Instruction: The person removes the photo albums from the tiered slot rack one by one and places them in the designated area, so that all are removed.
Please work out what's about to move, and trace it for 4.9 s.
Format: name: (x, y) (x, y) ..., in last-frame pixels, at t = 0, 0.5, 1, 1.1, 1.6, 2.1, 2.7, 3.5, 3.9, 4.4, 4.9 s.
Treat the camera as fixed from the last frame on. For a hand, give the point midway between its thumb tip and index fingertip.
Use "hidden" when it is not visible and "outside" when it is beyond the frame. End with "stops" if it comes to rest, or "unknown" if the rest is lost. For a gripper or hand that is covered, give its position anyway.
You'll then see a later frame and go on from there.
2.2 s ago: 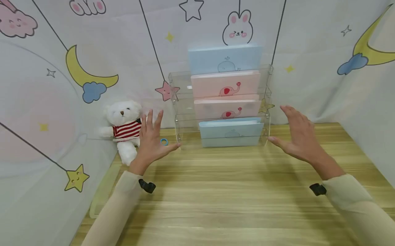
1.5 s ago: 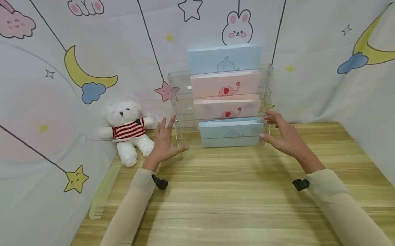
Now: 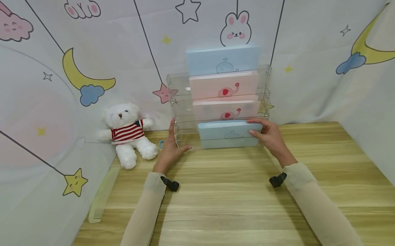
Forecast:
blue whale photo album: (229, 135) (229, 134) (230, 133) (231, 130) (232, 125) (231, 129) (230, 147) (226, 163) (223, 166) stops
right hand: (244, 126) (243, 124) (245, 122) (246, 120) (248, 114) (249, 115) (248, 128) (241, 143) (237, 146) (234, 147) (233, 149)

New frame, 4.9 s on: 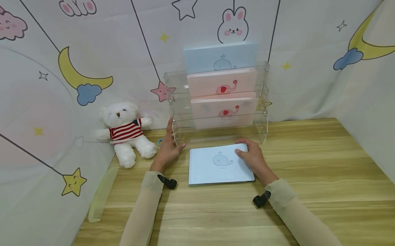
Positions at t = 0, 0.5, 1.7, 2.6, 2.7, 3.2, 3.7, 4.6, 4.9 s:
pink elephant photo album: (224, 113) (224, 113) (224, 113) (224, 113) (224, 113) (225, 111) (225, 112) (229, 110) (229, 103)
right hand: (232, 146) (233, 145) (250, 113) (244, 100) (242, 100) (237, 100) (238, 100) (240, 95) (240, 91)

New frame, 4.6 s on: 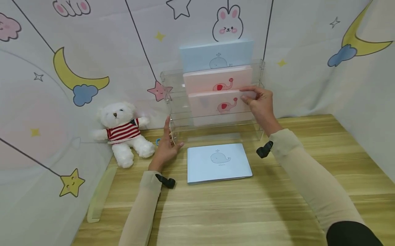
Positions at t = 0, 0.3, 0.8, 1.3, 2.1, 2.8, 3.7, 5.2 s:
pink elephant photo album: (222, 108) (222, 101) (222, 99) (223, 101) (240, 111) (257, 121) (279, 140) (284, 153)
right hand: (236, 93) (236, 89) (237, 83) (240, 84) (258, 94) (274, 104) (294, 118) (289, 131)

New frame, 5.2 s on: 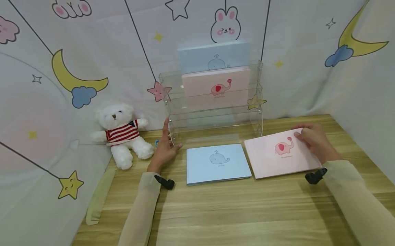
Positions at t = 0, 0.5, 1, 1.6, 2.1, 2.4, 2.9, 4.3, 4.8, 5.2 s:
right hand: (287, 131) (286, 134) (286, 132) (279, 109) (263, 97) (254, 90) (244, 79) (230, 76) stops

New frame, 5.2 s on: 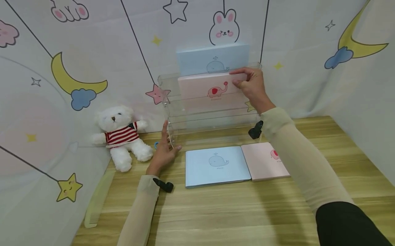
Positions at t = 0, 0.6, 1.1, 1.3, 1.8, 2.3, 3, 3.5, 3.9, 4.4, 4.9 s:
pink elephant photo album: (214, 93) (213, 92) (213, 86) (213, 82) (214, 76) (217, 85) (219, 109) (220, 133) (219, 148) (222, 164) (223, 178)
right hand: (227, 78) (227, 77) (229, 69) (229, 65) (232, 56) (236, 64) (242, 89) (243, 111) (244, 126) (246, 140) (245, 151)

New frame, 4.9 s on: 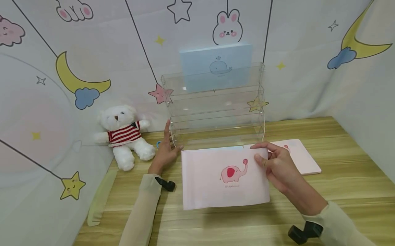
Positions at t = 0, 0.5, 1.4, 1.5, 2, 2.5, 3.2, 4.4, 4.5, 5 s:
pink elephant photo album: (226, 178) (230, 191) (229, 205) stops
right hand: (248, 151) (248, 164) (240, 178) (240, 179) (238, 181) (238, 181) (241, 182) (244, 122) (244, 114) (250, 84)

